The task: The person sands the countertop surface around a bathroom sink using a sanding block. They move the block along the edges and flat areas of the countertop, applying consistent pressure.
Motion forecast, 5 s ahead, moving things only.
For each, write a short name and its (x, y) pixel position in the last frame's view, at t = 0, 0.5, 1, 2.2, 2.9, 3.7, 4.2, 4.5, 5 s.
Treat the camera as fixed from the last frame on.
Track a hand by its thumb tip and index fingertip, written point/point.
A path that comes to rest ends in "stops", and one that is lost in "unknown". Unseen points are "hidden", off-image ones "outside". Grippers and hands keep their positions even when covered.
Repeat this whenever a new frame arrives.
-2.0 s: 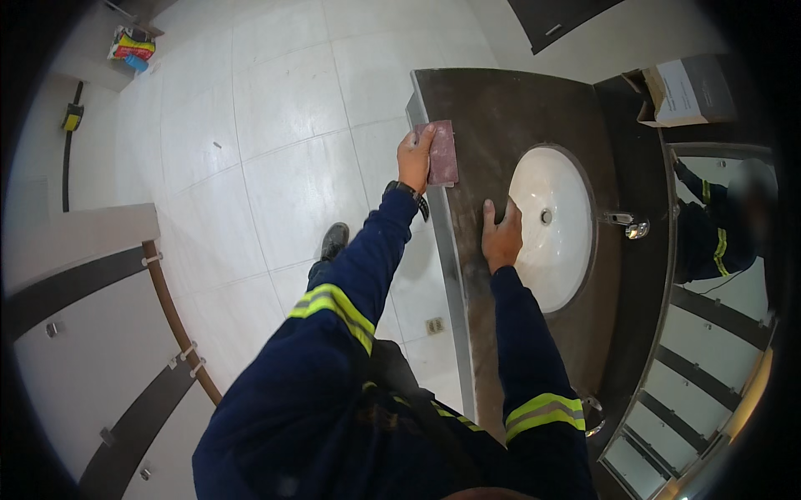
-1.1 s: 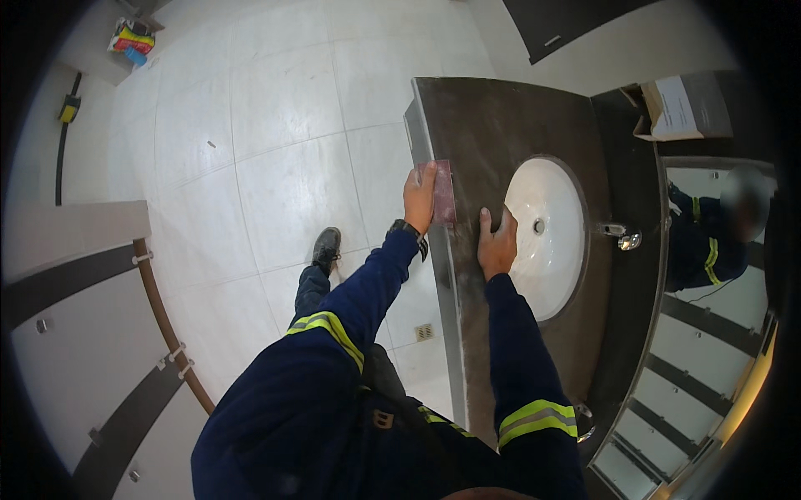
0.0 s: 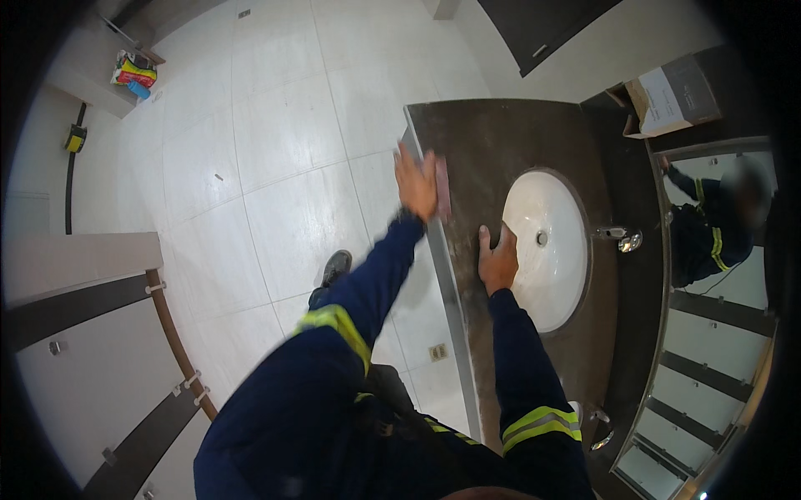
maroon sandpaper block: (441, 187) (432, 167) (417, 125) (400, 153) (417, 124) hidden hidden hidden hidden
left hand: (433, 154)/(398, 141) (426, 132)/(390, 124) (409, 91)/(378, 87) (392, 115)/(391, 129) (431, 106)/(428, 81) (479, 233)/(497, 204) (458, 169)/(473, 135) (447, 146)/(464, 118) (443, 154)/(464, 126)

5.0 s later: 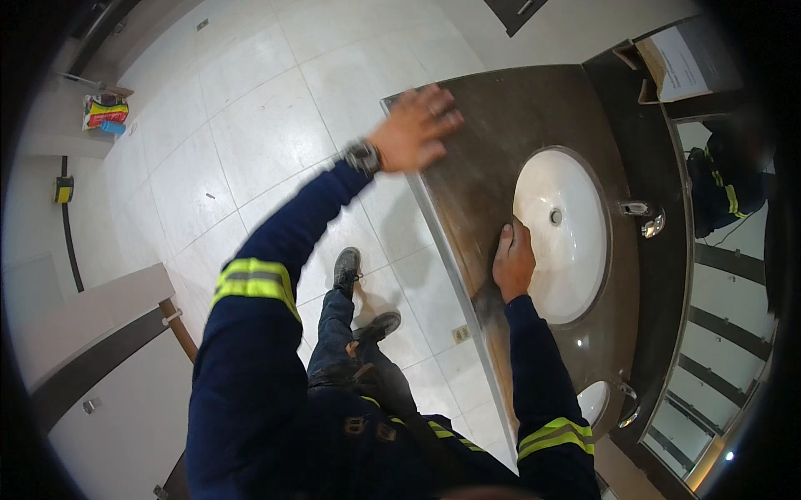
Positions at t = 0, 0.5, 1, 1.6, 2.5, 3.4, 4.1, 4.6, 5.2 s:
maroon sandpaper block: hidden hidden hidden hidden (415, 247) hidden (419, 243) (434, 284) (426, 252)
left hand: (439, 149)/(460, 114) (429, 117)/(441, 79) (440, 154)/(455, 114) (462, 219)/(488, 185) (472, 268)/(499, 246) (422, 110)/(433, 79) (470, 260)/(497, 239) (498, 305)/(516, 274) (484, 267)/(509, 244)

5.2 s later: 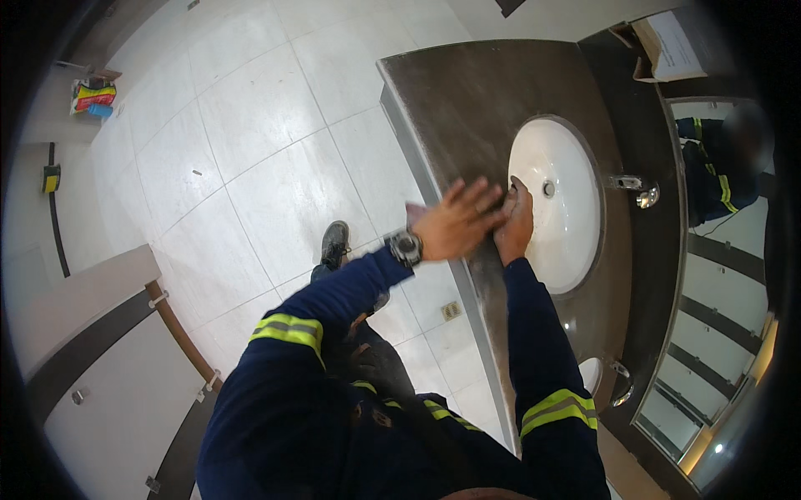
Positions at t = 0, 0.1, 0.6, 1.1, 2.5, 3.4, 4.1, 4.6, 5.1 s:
maroon sandpaper block: (417, 215) (413, 206) (394, 163) (373, 128) (419, 230) hidden (260, 167) (277, 184) (579, 319)
left hand: (477, 231)/(502, 207) (448, 142)/(467, 112) (461, 170)/(481, 138) (433, 87)/(423, 53) (492, 226)/(500, 186) (395, 50)/(390, 21) (275, 122)/(287, 126) (292, 112)/(304, 121) (172, 110)/(179, 99)
right hand: (513, 193)/(514, 178) (513, 193)/(514, 179) (513, 195)/(515, 180) (512, 194)/(514, 179) (509, 192)/(511, 177) (507, 188)/(511, 173) (364, 201)/(404, 187) (269, 235)/(282, 233) (533, 351)/(513, 326)

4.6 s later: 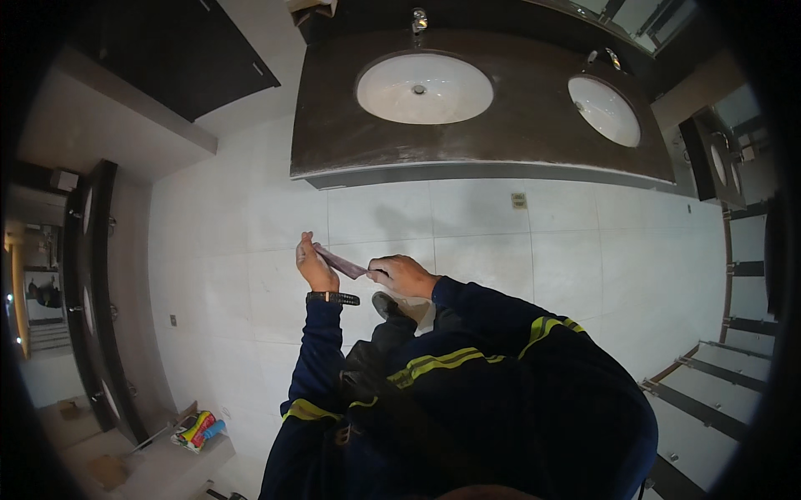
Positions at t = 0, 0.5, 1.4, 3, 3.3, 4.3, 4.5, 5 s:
maroon sandpaper block: (342, 262) (463, 94) (362, 128) (276, 223) (283, 227) (337, 190) (376, 179) (362, 175)
left hand: (303, 236)/(313, 234) (257, 324)/(252, 321) (299, 356)/(303, 353) (263, 222)/(268, 226) (271, 225)/(273, 223) (402, 145)/(411, 123) (401, 143)/(411, 120) (405, 138)/(413, 117)
right hand: (367, 277)/(373, 273) (481, 127)/(465, 137) (377, 154)/(374, 164) (290, 230)/(302, 227) (274, 225)/(293, 224) (351, 179)/(365, 190) (387, 170)/(397, 181) (369, 165)/(379, 177)

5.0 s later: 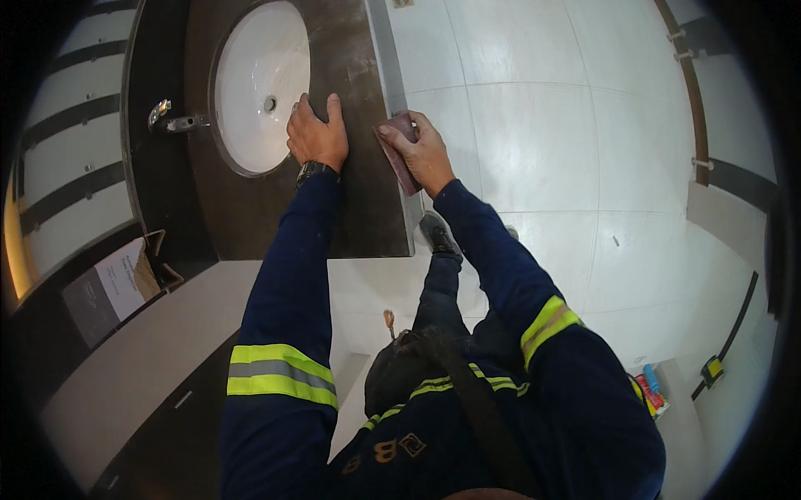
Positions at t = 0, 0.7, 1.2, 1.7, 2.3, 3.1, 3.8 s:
maroon sandpaper block: (399, 152) (386, 160) (386, 208) (387, 178) (416, 228) (426, 189) (409, 126)
right hand: (383, 139)/(400, 130) (374, 146)/(391, 134) (374, 171)/(391, 159) (375, 157)/(390, 155) (395, 191)/(403, 186) (401, 168)/(418, 158) (381, 120)/(410, 99)

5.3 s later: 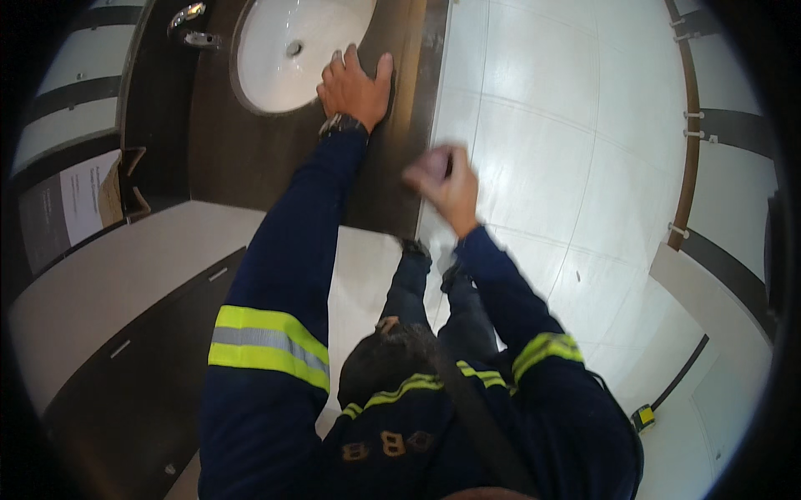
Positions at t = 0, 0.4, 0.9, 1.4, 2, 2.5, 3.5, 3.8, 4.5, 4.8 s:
maroon sandpaper block: (429, 170) (428, 196) (440, 143) (442, 115) (458, 37) (449, 90) (461, 58) (439, 136) (443, 137) (425, 190)
right hand: (409, 156)/(441, 134) (407, 183)/(442, 162) (411, 142)/(447, 127) (415, 112)/(447, 102) (439, 41)/(467, 36) (426, 84)/(458, 72) (433, 61)/(460, 55) (419, 113)/(446, 98) (419, 132)/(452, 109) (418, 173)/(447, 145)

